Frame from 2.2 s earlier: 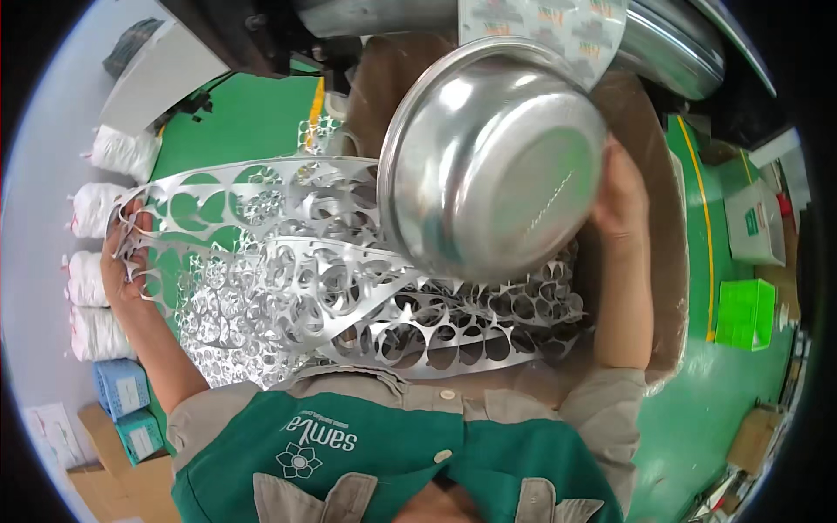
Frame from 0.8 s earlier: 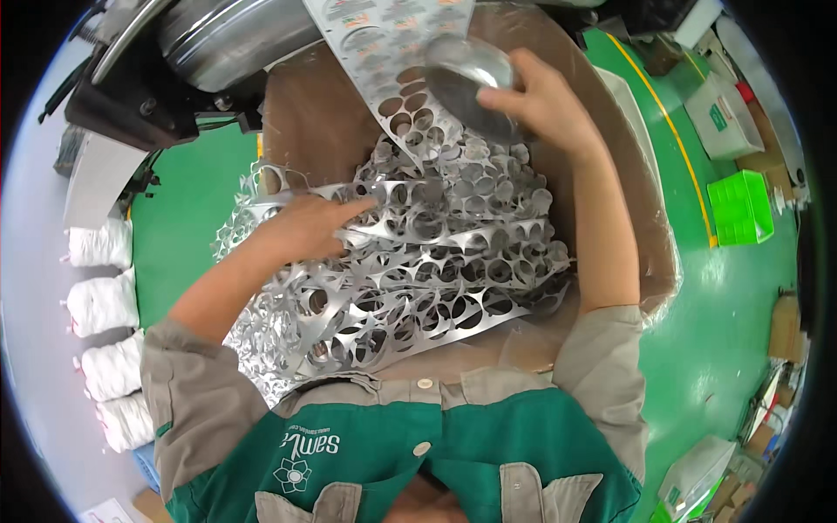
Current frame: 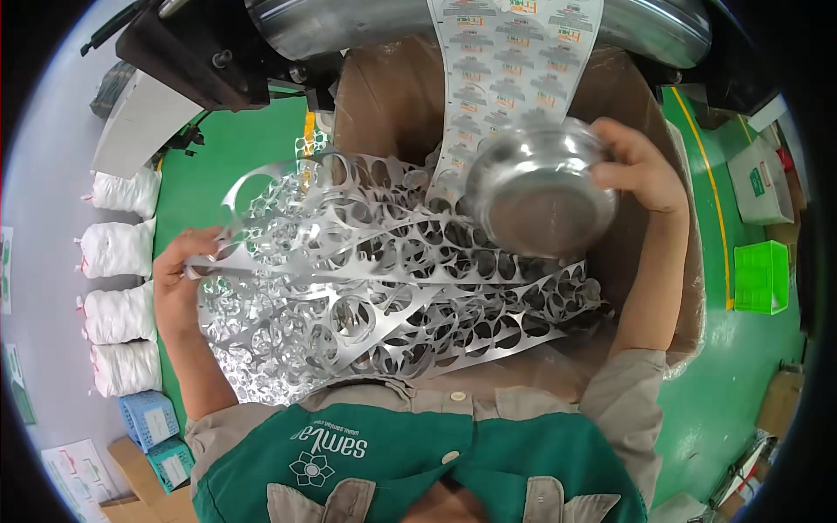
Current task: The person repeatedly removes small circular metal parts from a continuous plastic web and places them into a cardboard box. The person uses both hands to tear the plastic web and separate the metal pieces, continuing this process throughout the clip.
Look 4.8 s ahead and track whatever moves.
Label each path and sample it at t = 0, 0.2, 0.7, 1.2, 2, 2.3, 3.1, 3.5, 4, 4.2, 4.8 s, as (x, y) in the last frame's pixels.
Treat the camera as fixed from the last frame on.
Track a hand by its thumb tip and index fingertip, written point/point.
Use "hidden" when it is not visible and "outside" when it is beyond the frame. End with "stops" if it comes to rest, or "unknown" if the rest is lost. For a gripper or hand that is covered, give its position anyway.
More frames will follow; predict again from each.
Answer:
stainless steel bowl: (541, 190) (524, 121) (497, 142) (504, 207) (536, 218) (555, 181) (511, 230) (525, 183) (526, 222) (495, 169) (528, 192)
perforated silver foil web: (340, 255) (355, 240) (336, 272) (336, 266) (363, 246) (409, 239) (402, 213) (365, 239) (362, 238) (337, 248) (387, 238)
left hand: (213, 259)/(215, 249) (186, 254)/(190, 256) (227, 318)/(237, 329) (137, 291)/(134, 278) (190, 260)/(180, 242) (393, 208)/(388, 176) (299, 130)/(310, 127) (258, 163)/(273, 152) (185, 196)/(198, 180) (162, 215)/(176, 202) (330, 214)/(336, 176)
right hand: (600, 171)/(581, 139) (578, 151)/(561, 145) (557, 144)/(541, 116) (517, 216)/(522, 189) (560, 226)/(566, 202) (569, 187)/(580, 168) (525, 213)/(529, 198) (605, 162)/(575, 145) (545, 231)/(549, 211) (582, 152)/(553, 130) (531, 193)/(537, 170)

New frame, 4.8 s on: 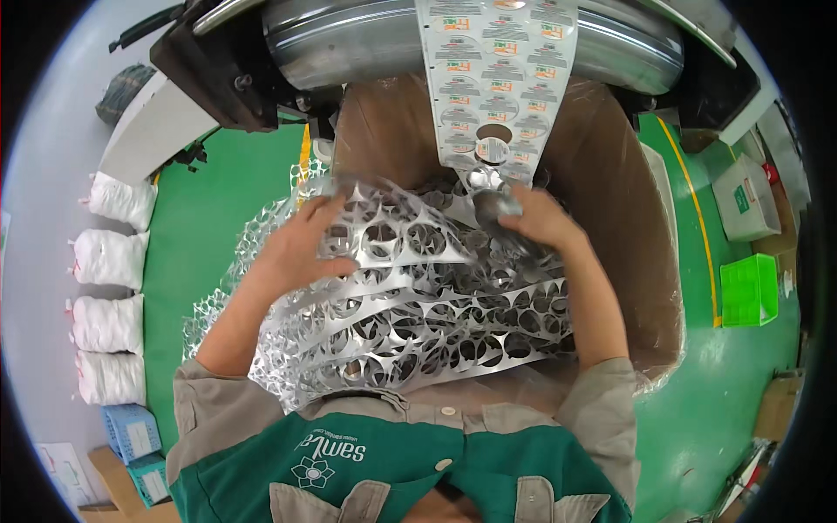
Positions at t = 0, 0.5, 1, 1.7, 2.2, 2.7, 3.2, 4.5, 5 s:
stainless steel bowl: (505, 220) (504, 249) (449, 222) (496, 170) (505, 247) (500, 172) (482, 215) (545, 272) (433, 194)
perforated silver foil web: (373, 261) (383, 284) (312, 268) (379, 278) (373, 289) (362, 281) (378, 300) (333, 254) (333, 316)
left hand: (321, 238)/(327, 203) (278, 286)/(302, 272) (159, 299)/(156, 256) (375, 295)/(387, 254) (281, 286)/(288, 278) (245, 282)/(246, 279) (376, 302)/(397, 251) (136, 251)/(139, 231) (268, 428)/(252, 375)
right hand: (507, 220)/(513, 198) (510, 264)/(515, 240) (523, 195)/(508, 182) (533, 177)/(535, 152) (508, 247)/(517, 228) (558, 188)/(547, 183) (507, 219)/(513, 191) (532, 265)/(538, 250) (514, 186)/(493, 179)

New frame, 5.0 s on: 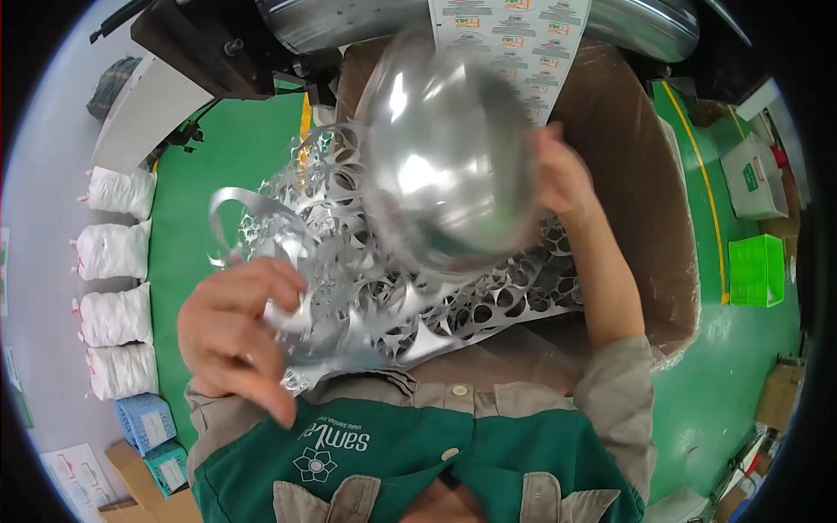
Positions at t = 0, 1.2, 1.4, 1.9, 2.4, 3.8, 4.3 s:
stainless steel bowl: (447, 157) (562, 244) (508, 138) (528, 215) (508, 220) (524, 199) (460, 126)
perforated silver foil web: (347, 288) (381, 242) (380, 241) (424, 224) (390, 216) (372, 231) (361, 272)
left hand: (279, 415)/(260, 358) (316, 209)/(312, 144) (366, 249)/(376, 192) (399, 165)/(404, 154) (363, 121)/(372, 121) (246, 269)/(270, 249) (284, 283)/(291, 275)
right hand: (533, 149)/(509, 142) (555, 230)/(555, 212) (606, 143)/(566, 112) (533, 204)/(540, 184) (528, 212)/(530, 192) (543, 179)/(555, 176) (554, 129)/(519, 113)

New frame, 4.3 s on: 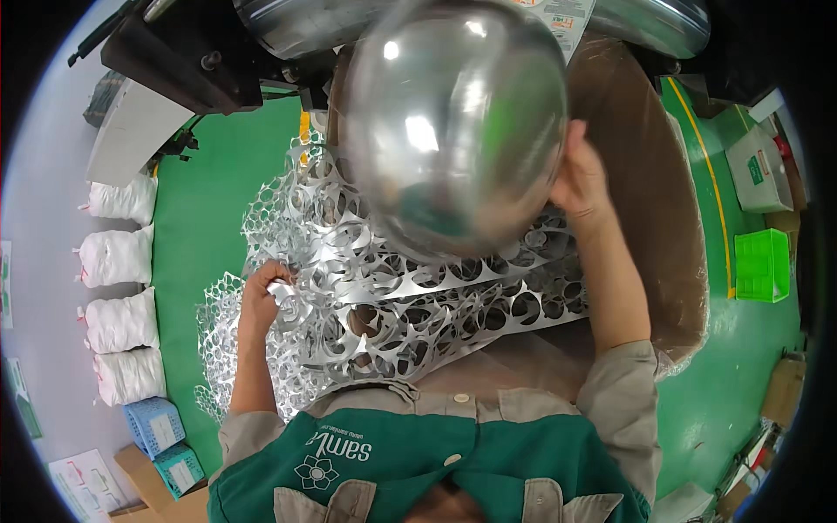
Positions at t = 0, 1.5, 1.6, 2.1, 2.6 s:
stainless steel bowl: (455, 128) (593, 242) (580, 252) (500, 225) (599, 126)
perforated silver foil web: (360, 281) (396, 281) (394, 268) (339, 283) (369, 264)
left hand: (283, 294)/(289, 286) (442, 199)/(487, 187) (401, 209)/(432, 208) (297, 339)/(314, 341) (298, 298)/(303, 288)
right hand: (555, 129)/(517, 112) (609, 231)/(622, 198) (601, 255)/(611, 222) (513, 192)/(511, 186) (603, 138)/(566, 121)

